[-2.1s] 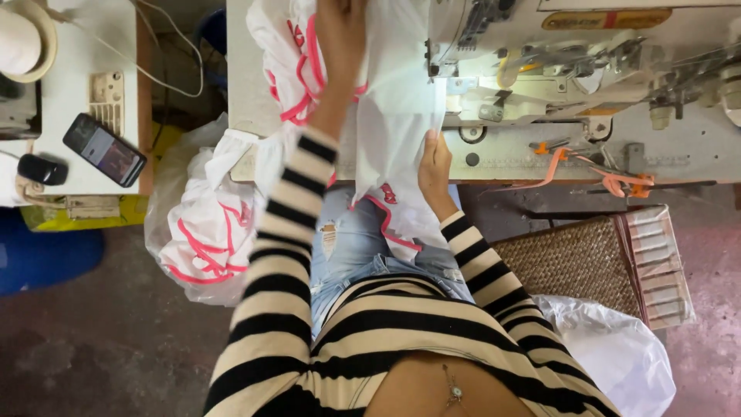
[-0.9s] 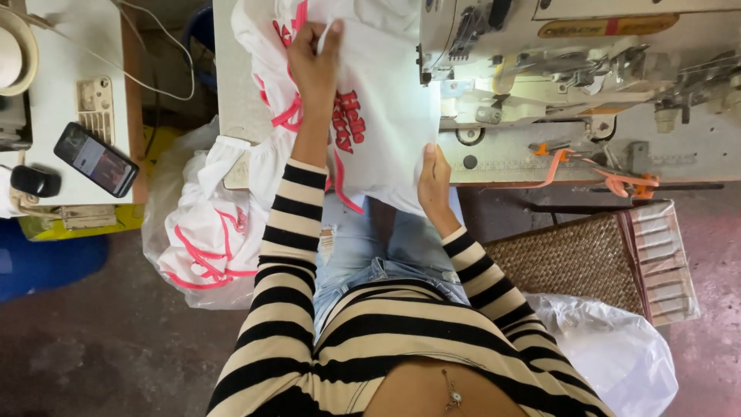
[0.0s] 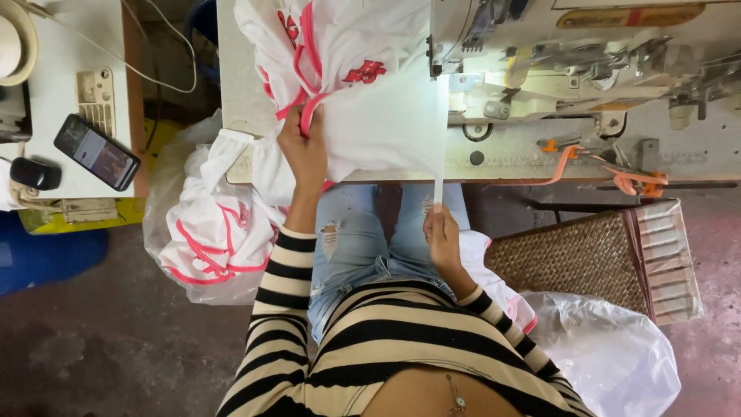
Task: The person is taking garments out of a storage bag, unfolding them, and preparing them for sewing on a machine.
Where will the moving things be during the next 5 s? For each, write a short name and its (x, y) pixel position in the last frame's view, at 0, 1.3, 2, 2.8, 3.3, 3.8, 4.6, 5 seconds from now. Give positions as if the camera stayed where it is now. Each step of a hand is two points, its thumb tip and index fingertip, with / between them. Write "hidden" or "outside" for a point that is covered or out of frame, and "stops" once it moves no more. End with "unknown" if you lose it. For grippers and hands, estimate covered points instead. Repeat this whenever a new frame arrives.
white garment with pink trim: (370, 98) (365, 42) (378, 18) (378, 18) (378, 18) hidden hidden hidden
white garment with pink trim: (492, 280) (504, 216) (398, 149) (409, 165) (404, 134) (396, 114) (400, 112) (392, 97)
left hand: (316, 110)/(317, 115) (321, 35)/(285, 17) (378, 115)/(376, 117) (387, 97)/(377, 97) (384, 35)/(371, 45) (392, 135)/(349, 114) (350, 41)/(336, 68) (351, 38)/(334, 19)
right hand: (442, 206)/(429, 228) (533, 205)/(533, 215) (444, 148)/(439, 147) (447, 202)/(435, 204) (439, 157)/(439, 178) (444, 127)/(430, 136) (444, 171)/(441, 192) (444, 127)/(439, 149)

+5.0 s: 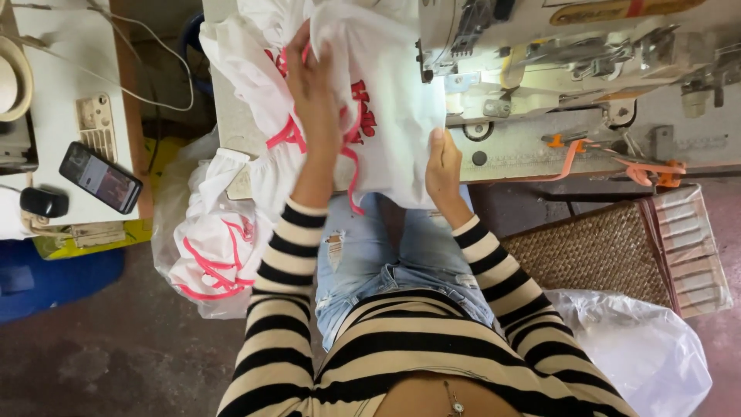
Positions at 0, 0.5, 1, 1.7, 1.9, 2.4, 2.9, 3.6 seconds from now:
white garment with pink trim: (380, 110) (379, 117) (364, 80) (356, 68) (354, 69) (358, 85) (348, 84) (348, 84)
white garment with pink trim: (475, 238) (475, 238) (475, 238) (474, 213) (475, 219) (470, 224) (399, 227) (395, 173)
left hand: (335, 52)/(316, 34) (330, 145)/(326, 153) (318, 72)/(311, 83) (303, 21)/(295, 4) (315, 40)/(301, 33) (341, 134)/(340, 138) (346, 118)/(385, 154) (362, 90)/(360, 106)
right hand: (439, 132)/(436, 155) (447, 179)/(435, 183) (439, 181)/(433, 203) (488, 192)/(484, 188) (493, 221)/(487, 213) (488, 257)/(484, 248) (397, 316)/(383, 275) (441, 159)/(438, 169)

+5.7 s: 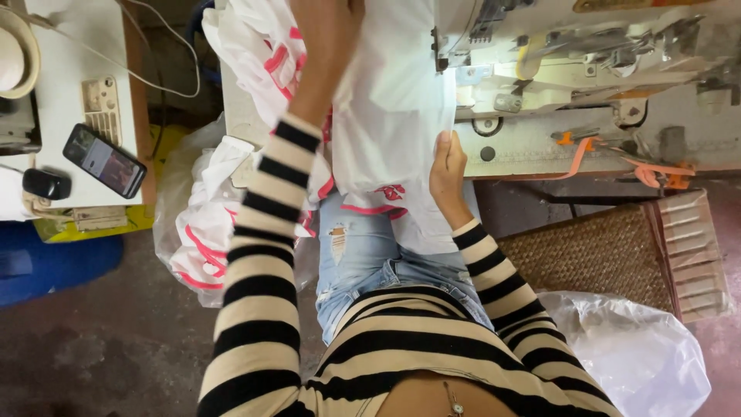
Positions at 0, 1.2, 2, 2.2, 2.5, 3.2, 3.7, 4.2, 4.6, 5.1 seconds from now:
white garment with pink trim: (391, 127) (383, 115) (384, 110) (380, 91) (377, 68) (361, 59) (365, 58) (366, 37) stops
white garment with pink trim: hidden hidden (484, 257) (484, 257) (484, 257) (473, 204) (532, 194) (409, 182) (415, 203) (418, 167)
right hand: (449, 134)/(439, 151) (450, 157)/(447, 179) (455, 192)/(436, 209) (451, 206)/(439, 229) (447, 174)/(440, 197) (496, 188)/(493, 185) (497, 295)/(482, 269) (464, 140)/(458, 144) (463, 218)/(443, 221) (452, 181)/(453, 202)

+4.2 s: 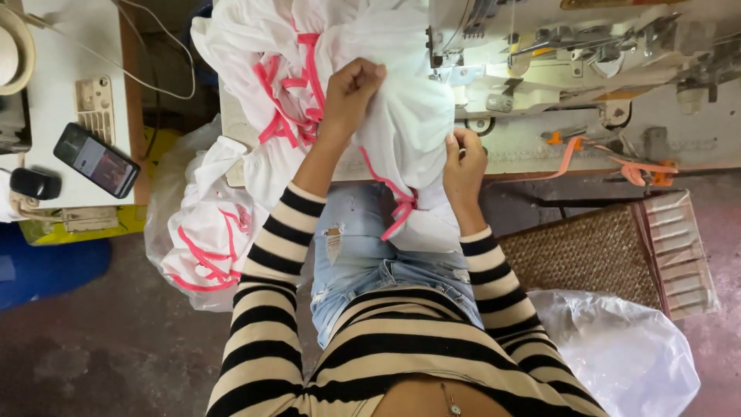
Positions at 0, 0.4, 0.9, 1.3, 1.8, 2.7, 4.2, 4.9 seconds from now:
white garment with pink trim: (408, 156) (412, 180) (412, 152) (406, 115) (393, 109) (397, 108) (384, 62) (383, 38)
white garment with pink trim: hidden hidden hidden hidden hidden hidden (500, 273) (513, 246)
left hand: (382, 71)/(375, 89) (389, 97)/(376, 107) (390, 67)/(373, 74) (393, 17)/(370, 26) (387, 2)/outside (356, 73)/(351, 78) (327, 79)/(327, 73) (363, 7)/outside
right hand: (455, 136)/(449, 140) (456, 212)/(436, 216) (445, 177)/(446, 198) (439, 153)/(438, 174) (438, 131)/(429, 147) (444, 175)/(435, 176) (442, 190)/(434, 209) (448, 116)/(431, 126)

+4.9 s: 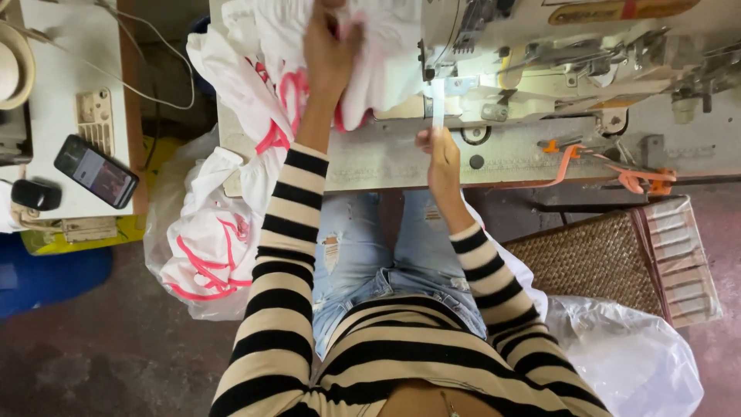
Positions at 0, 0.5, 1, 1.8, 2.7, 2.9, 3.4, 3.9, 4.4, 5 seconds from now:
white garment with pink trim: (373, 64) (351, 73) (360, 61) (360, 61) (360, 61) (360, 61) (360, 61) (360, 61) hidden hidden
white garment with pink trim: (507, 264) (480, 230) (419, 186) (413, 205) (395, 187) (414, 207) (410, 189) (406, 151) (394, 128) (387, 142)
left hand: (356, 29)/(340, 14) (320, 56)/(280, 32) (356, 69)/(355, 99) (378, 130)/(381, 125) (369, 85)/(370, 84) (394, 106)/(381, 112) (398, 101)/(386, 103) (401, 45)/(383, 52) (386, 120)/(344, 89) (343, 107)/(337, 105)
right hand: (442, 134)/(425, 143) (484, 232)/(479, 225) (381, 286)/(364, 291) (445, 298)/(449, 307) (453, 165)/(448, 178) (457, 232)/(435, 222) (447, 196)/(451, 218) (440, 167)/(441, 189) (436, 144)/(426, 158) (443, 177)/(433, 188)

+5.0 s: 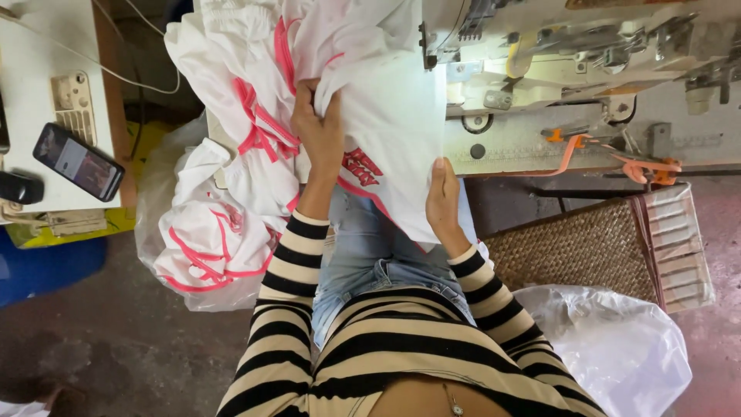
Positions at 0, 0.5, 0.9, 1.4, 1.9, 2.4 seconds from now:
white garment with pink trim: (382, 127) (377, 108) (372, 100) (379, 102) (369, 61) (356, 42)
white garment with pink trim: hidden hidden hidden (493, 245) (493, 245) (447, 184)
left hand: (335, 90)/(328, 87) (331, 3)/(322, 16) (355, 165)/(344, 157) (327, 105)/(320, 105) (322, 22)/(314, 30) outside
right hand: (441, 164)/(430, 175) (438, 141)/(436, 164) (443, 115)/(429, 131) (444, 210)/(433, 236) (441, 172)/(433, 198) (445, 110)/(424, 125)

